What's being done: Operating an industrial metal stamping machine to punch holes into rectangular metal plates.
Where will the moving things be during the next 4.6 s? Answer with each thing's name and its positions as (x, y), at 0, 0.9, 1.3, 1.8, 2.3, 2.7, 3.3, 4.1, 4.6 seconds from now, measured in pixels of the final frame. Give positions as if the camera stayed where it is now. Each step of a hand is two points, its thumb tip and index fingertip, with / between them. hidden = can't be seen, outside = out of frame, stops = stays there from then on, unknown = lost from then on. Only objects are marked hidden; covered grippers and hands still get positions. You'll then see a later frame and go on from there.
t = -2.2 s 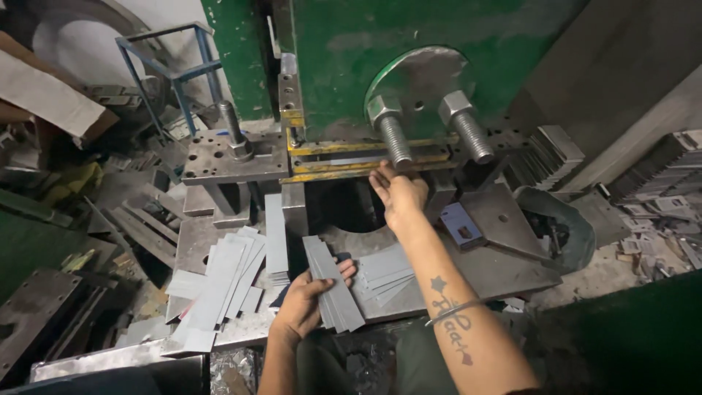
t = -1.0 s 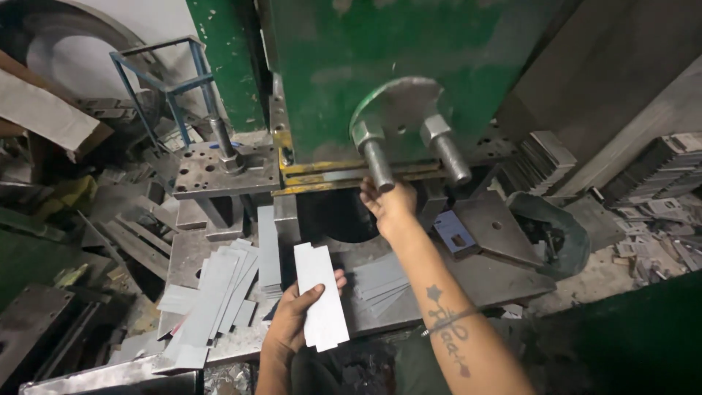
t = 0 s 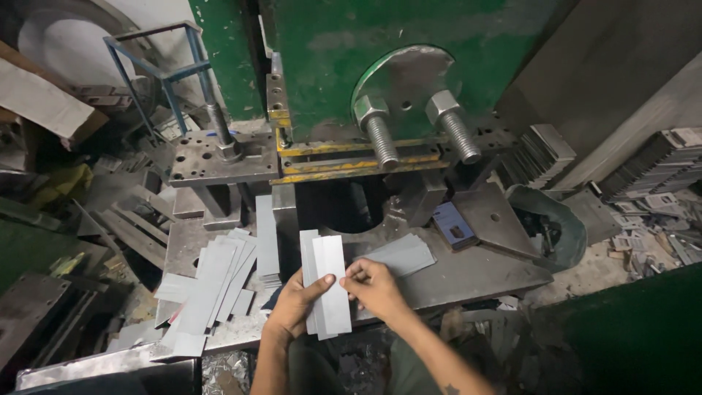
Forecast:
grey rectangular metal plate: (332, 284) (361, 161) stops
left hand: (329, 280)/(331, 270) (327, 276)/(328, 260) stops
right hand: (342, 284)/(346, 282) (366, 174)/(366, 173) (403, 180)/(420, 165) (407, 168)/(411, 160) (406, 178)/(405, 160) (402, 180)/(409, 166) (369, 171)/(369, 169) (372, 165)/(373, 171) (372, 165)/(373, 173)

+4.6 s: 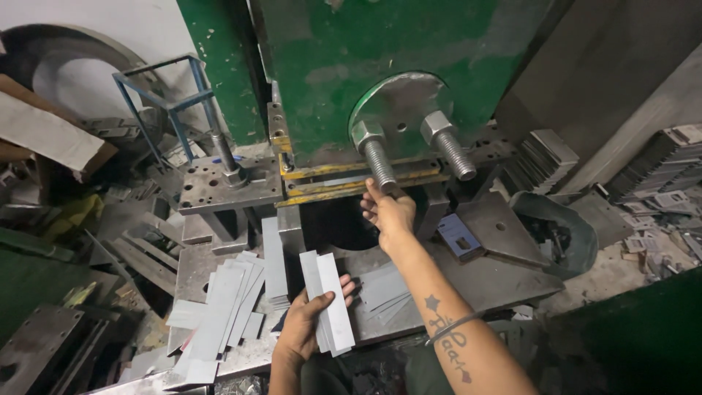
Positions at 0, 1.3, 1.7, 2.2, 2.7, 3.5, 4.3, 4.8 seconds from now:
grey rectangular metal plate: (360, 180) (400, 268) hidden hidden hidden hidden hidden hidden
grey rectangular metal plate: (336, 301) (337, 300) (370, 226) (355, 182) (358, 180) hidden (411, 299) (411, 299)
left hand: (330, 298)/(331, 278) (331, 295)/(335, 285) (311, 277)/(328, 278) (313, 277)/(331, 277) (313, 277)/(329, 276) (323, 296)/(334, 277) (328, 291)/(330, 282) (325, 290)/(329, 281)
right hand: (370, 182)/(371, 190) (355, 291)/(355, 289) (373, 229)/(375, 232) (363, 190)/(365, 191) (369, 183)/(370, 185) (371, 186)/(371, 190) (424, 317)/(419, 317) (406, 306)/(403, 308)

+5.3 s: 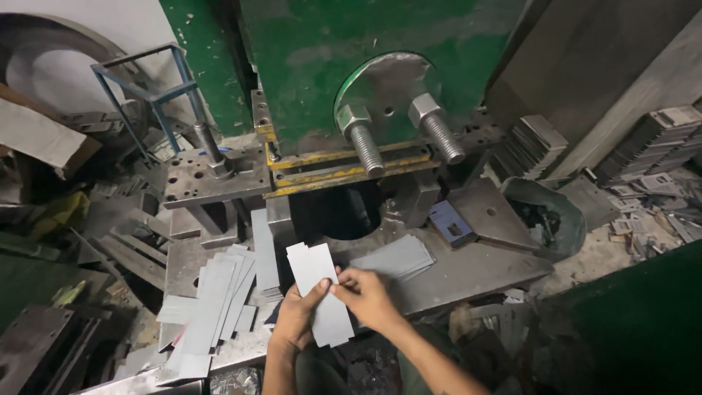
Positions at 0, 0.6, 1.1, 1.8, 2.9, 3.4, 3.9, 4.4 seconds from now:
grey rectangular metal plate: (330, 291) (339, 173) (340, 171) (347, 168) (401, 278) (401, 278) hidden hidden
grey rectangular metal plate: hidden hidden hidden hidden (329, 289) (332, 291) (359, 197) (344, 169)
left hand: (327, 283)/(331, 277) (310, 273)/(326, 265) (309, 272)/(326, 265) (319, 288)/(329, 272) (321, 283)/(323, 269) (325, 284)/(333, 271) (318, 281)/(323, 268) (319, 283)/(325, 268)
right hand: (333, 290)/(337, 289) (357, 178)/(363, 178) (357, 176)/(357, 180) (365, 174)/(365, 175) (420, 299)/(417, 295) (350, 295)/(350, 289) (370, 202)/(372, 203) (365, 177)/(366, 178)

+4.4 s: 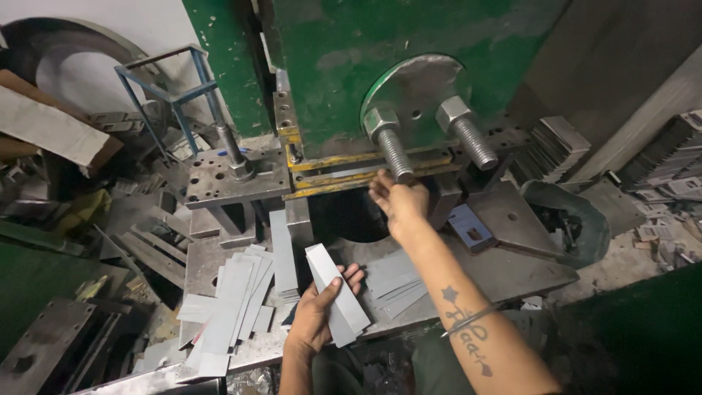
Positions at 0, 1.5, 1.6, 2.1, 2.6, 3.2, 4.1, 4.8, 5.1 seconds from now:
grey rectangular metal plate: (366, 171) (426, 275) (432, 297) (432, 297) hidden hidden hidden hidden hidden
grey rectangular metal plate: hidden (344, 283) (345, 284) (348, 285) (360, 247) (364, 174) (368, 174) (414, 257) (433, 297)
right hand: (384, 179)/(384, 179) (437, 284)/(433, 284) (449, 311)/(445, 310) (418, 295)/(422, 300) (364, 257)/(364, 253) (373, 175)/(373, 178) (381, 176)/(381, 181) (425, 264)/(424, 264) (441, 302)/(437, 305)

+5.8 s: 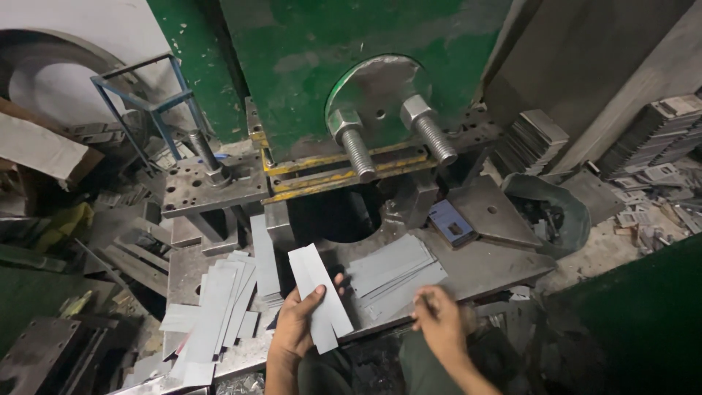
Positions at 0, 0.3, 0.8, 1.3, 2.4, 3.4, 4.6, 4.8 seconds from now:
grey rectangular metal plate: (328, 291) (335, 296) (354, 197) (343, 172) hidden (404, 283) hidden hidden
grey rectangular metal plate: hidden hidden hidden hidden hidden (329, 290) (341, 175) (339, 173)
left hand: (320, 290)/(322, 279) (330, 295)/(331, 287) (315, 280)/(323, 263) (317, 281)/(325, 264) (322, 286)/(327, 269) stops
right hand: (417, 307)/(416, 295) (363, 303)/(363, 298) (362, 205)/(366, 203) (358, 180)/(358, 177) (370, 173)/(364, 171) (413, 289)/(410, 293) (354, 179)/(357, 182) (346, 176)/(347, 180)

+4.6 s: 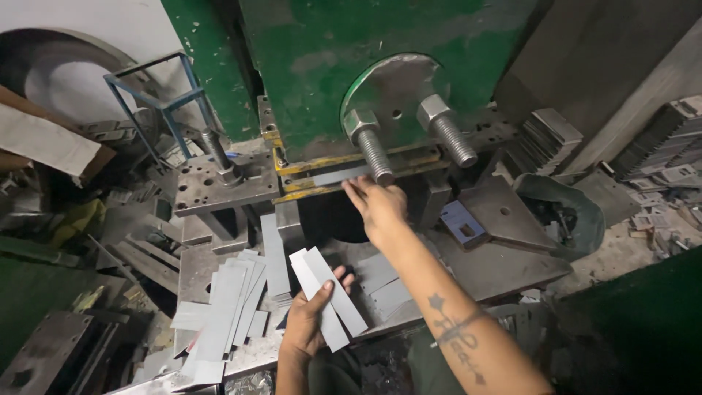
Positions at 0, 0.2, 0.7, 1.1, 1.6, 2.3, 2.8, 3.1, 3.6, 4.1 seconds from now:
grey rectangular metal plate: (351, 174) (349, 172) (355, 170) (355, 170) (386, 228) (426, 303) (419, 275) hidden hidden hidden
grey rectangular metal plate: (337, 291) (336, 291) (338, 291) (338, 291) (338, 294) (335, 290) (339, 293) (337, 289) (352, 173) (355, 172)
left hand: (331, 287)/(339, 272) (329, 285)/(337, 272) (330, 285)/(337, 272) (331, 285)/(338, 272) (331, 287)/(335, 273) (326, 284)/(330, 280) (333, 289)/(334, 284) (330, 290)/(330, 285) (310, 275)/(329, 272) (311, 278)/(329, 268)
right hand: (364, 179)/(367, 182) (357, 176)/(357, 179) (366, 173)/(366, 179) (365, 173)/(367, 179) (370, 176)/(367, 177) (434, 309)/(431, 307) (373, 297)/(376, 297) (343, 293)/(344, 290) (366, 178)/(369, 175) (371, 176)/(371, 175)

